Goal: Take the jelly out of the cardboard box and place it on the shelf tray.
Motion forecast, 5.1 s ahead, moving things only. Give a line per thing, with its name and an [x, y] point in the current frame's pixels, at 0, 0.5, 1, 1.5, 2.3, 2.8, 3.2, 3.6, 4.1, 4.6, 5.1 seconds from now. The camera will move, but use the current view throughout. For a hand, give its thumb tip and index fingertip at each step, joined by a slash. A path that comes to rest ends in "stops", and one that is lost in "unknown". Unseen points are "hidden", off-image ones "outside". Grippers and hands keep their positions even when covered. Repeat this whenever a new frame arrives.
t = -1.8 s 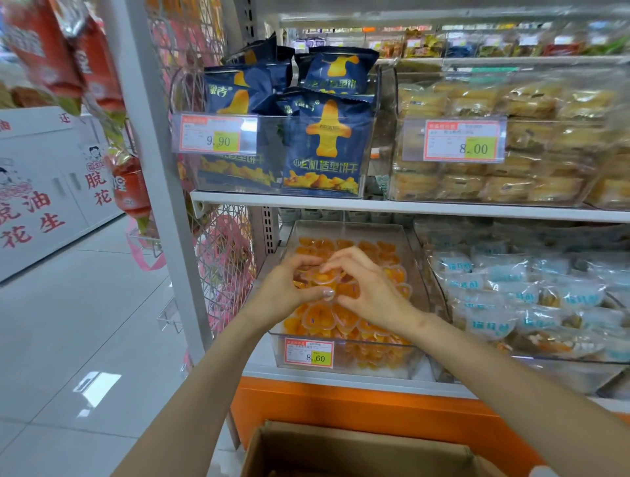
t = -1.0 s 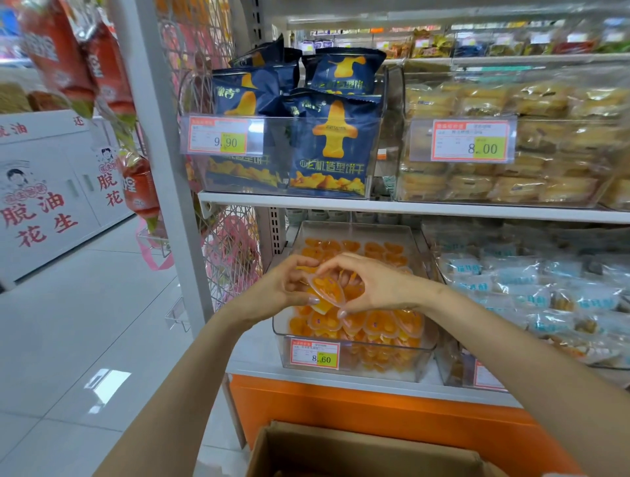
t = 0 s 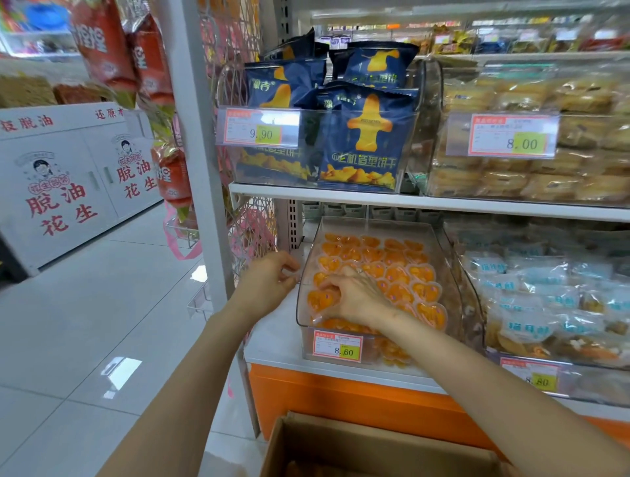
heart-shaped orange jelly cup: hidden hidden hidden hidden hidden [386, 475] [376, 379] [366, 285] [352, 261] [336, 247] [342, 246]
heart-shaped orange jelly cup: hidden hidden hidden hidden outside [411, 471] [450, 406] [406, 265] [392, 262] [383, 250] [373, 253]
heart-shaped orange jelly cup: hidden hidden hidden hidden outside outside [376, 398] [371, 302] [358, 284] [358, 278] [358, 278]
heart-shaped orange jelly cup: hidden hidden hidden hidden hidden outside [475, 455] [432, 364] [398, 289] stops
left hand: [296, 273]/[297, 264] [310, 274]/[313, 268] [374, 451]/[376, 446] outside outside outside/[400, 452] unknown
right hand: [312, 316]/[317, 281] [378, 290]/[379, 275] outside/[408, 453] outside outside outside/[392, 460] [464, 455]/[425, 406] [401, 296]/[387, 256] [375, 273]/[369, 258] [380, 257]/[371, 234] [363, 245]/[352, 228]

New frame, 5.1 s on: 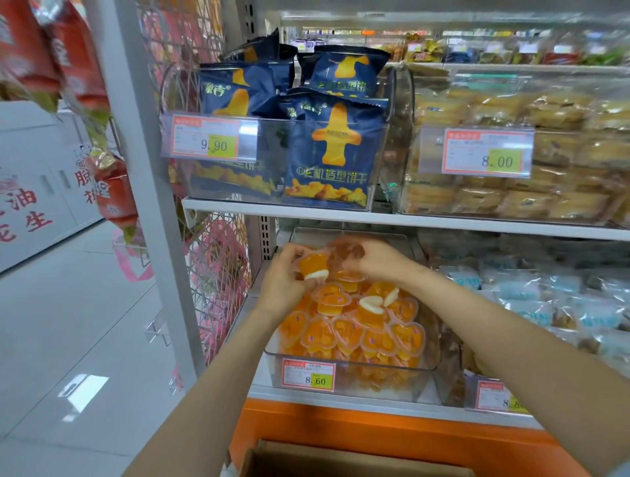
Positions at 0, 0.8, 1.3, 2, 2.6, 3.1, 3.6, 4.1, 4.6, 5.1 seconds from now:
heart-shaped orange jelly cup: [312, 266] [327, 243] [303, 238] stops
heart-shaped orange jelly cup: [346, 269] [346, 275] [346, 275] [346, 275] [352, 275] [343, 269] [331, 241] [325, 242] stops
heart-shaped orange jelly cup: [331, 298] [331, 298] [331, 298] [331, 298] [331, 298] [333, 299] [326, 293] [320, 285] [319, 279] [346, 264]
left hand: [329, 278]/[317, 256] [288, 262]/[283, 250] [277, 279]/[276, 272] [299, 282]/[300, 272] [329, 292]/[320, 283] [329, 288]/[322, 291] [315, 285]/[311, 289] [308, 278]/[305, 283] [304, 276]/[304, 281] [328, 276]/[328, 280]
right hand: [335, 262]/[324, 244] [317, 259]/[324, 230] [296, 239]/[305, 234] [349, 281]/[327, 263] [342, 278]/[344, 267] [343, 286]/[333, 252] [325, 252]/[336, 233] [322, 249]/[332, 234] [326, 248]/[328, 239] [336, 281]/[339, 249]

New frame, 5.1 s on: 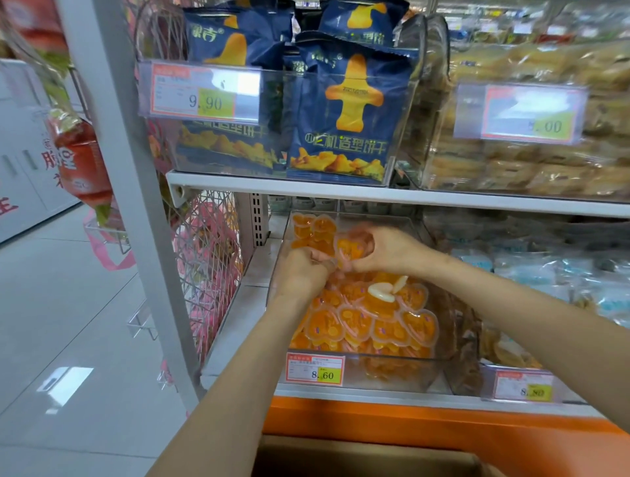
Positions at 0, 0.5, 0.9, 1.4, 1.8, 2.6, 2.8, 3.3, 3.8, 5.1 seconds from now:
heart-shaped orange jelly cup: [351, 248] [350, 223] stops
heart-shaped orange jelly cup: [381, 297] [381, 297] [381, 297] [382, 294] [351, 269] [342, 259] [347, 260] [354, 259] [354, 261] [371, 226]
heart-shaped orange jelly cup: [395, 282] [395, 282] [395, 282] [397, 272] [397, 270] [387, 266] [397, 233] [394, 227] hidden hidden
left hand: [333, 261]/[335, 265] [317, 260]/[325, 261] [327, 261]/[333, 264] [390, 308]/[377, 281] [365, 275]/[344, 261] [354, 264]/[344, 253] [355, 262]/[346, 251] [362, 260]/[351, 254] [355, 257]/[350, 264] [345, 259]/[348, 262]
right hand: [341, 267]/[343, 232] [340, 234]/[347, 210] [339, 232]/[344, 214] [401, 286]/[380, 265] [392, 293]/[395, 266] [378, 282]/[369, 260] [386, 250]/[382, 224] [387, 234]/[387, 225] [378, 263]/[349, 232] [364, 230]/[372, 218]

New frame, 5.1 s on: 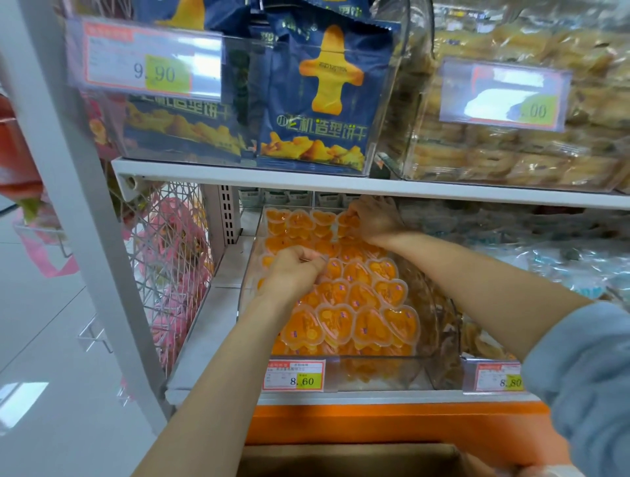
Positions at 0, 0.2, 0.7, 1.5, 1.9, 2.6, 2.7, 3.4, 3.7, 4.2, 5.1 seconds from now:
left hand: [323, 256]/[327, 258] [321, 254]/[324, 260] [325, 253]/[328, 259] [328, 258]/[333, 262] [331, 257]/[333, 263] [329, 258]/[333, 262] [329, 258]/[333, 262] [332, 261]/[333, 266] [357, 297]/[364, 294] outside outside
right hand: [341, 225]/[349, 213] [342, 227]/[349, 212] [320, 225]/[327, 204] [366, 224]/[369, 207] [371, 223]/[376, 222] [366, 224]/[370, 221] [360, 225]/[359, 211] [343, 223]/[346, 214] [385, 304]/[373, 274] outside outside

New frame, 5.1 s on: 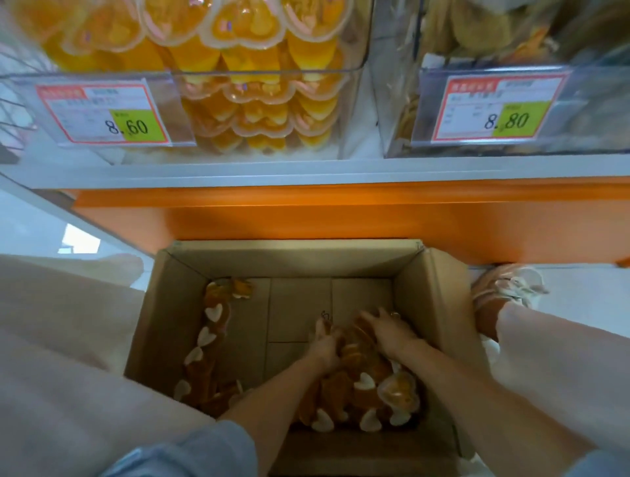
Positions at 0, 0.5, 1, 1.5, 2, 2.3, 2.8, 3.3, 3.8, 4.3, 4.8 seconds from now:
heart-shaped orange jelly cup: hidden [307, 297] hidden outside outside outside outside outside outside outside outside
heart-shaped orange jelly cup: hidden [340, 293] outside outside outside stops
heart-shaped orange jelly cup: hidden [325, 323] [136, 42] outside outside stops
heart-shaped orange jelly cup: hidden [358, 298] hidden hidden outside outside hidden hidden hidden hidden hidden
left hand: [354, 359]/[343, 333] [321, 324]/[319, 315] [138, 105]/outside outside outside outside outside outside outside outside outside
right hand: [376, 334]/[356, 307] [345, 310]/[336, 282] [318, 49]/outside outside outside outside outside outside outside outside outside

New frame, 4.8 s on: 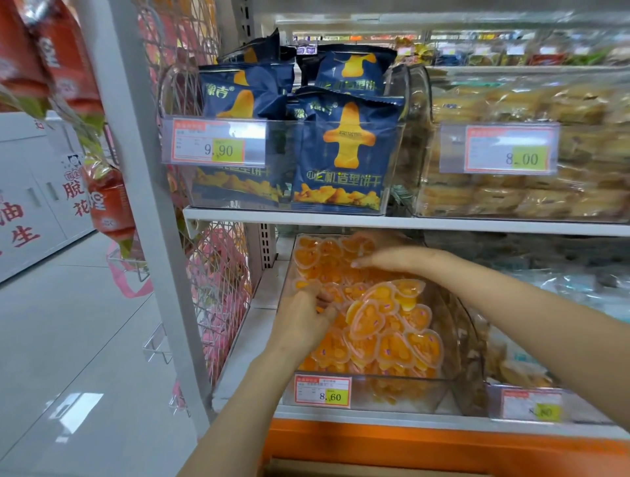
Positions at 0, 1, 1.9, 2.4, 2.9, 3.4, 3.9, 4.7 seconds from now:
heart-shaped orange jelly cup: [380, 297] [351, 278] [331, 256] stops
heart-shaped orange jelly cup: [365, 319] [341, 306] [340, 297] [359, 297] [360, 285] [358, 254] [357, 255] [355, 259]
heart-shaped orange jelly cup: [408, 290] [408, 290] [408, 290] [408, 290] [408, 290] [408, 290] [408, 290] [398, 277]
left hand: [338, 299]/[333, 295] [340, 290]/[331, 304] [333, 281]/[332, 296] [359, 284]/[357, 287] [361, 278]/[346, 285] [335, 277]/[337, 281] [328, 280]/[335, 283] [369, 292]/[368, 290]
right hand: [347, 265]/[346, 238] [345, 269]/[357, 271] [336, 254]/[347, 263] [361, 319]/[347, 280] [346, 306]/[359, 269] [348, 276]/[354, 246] [347, 272]/[343, 247] [388, 294]/[387, 269]

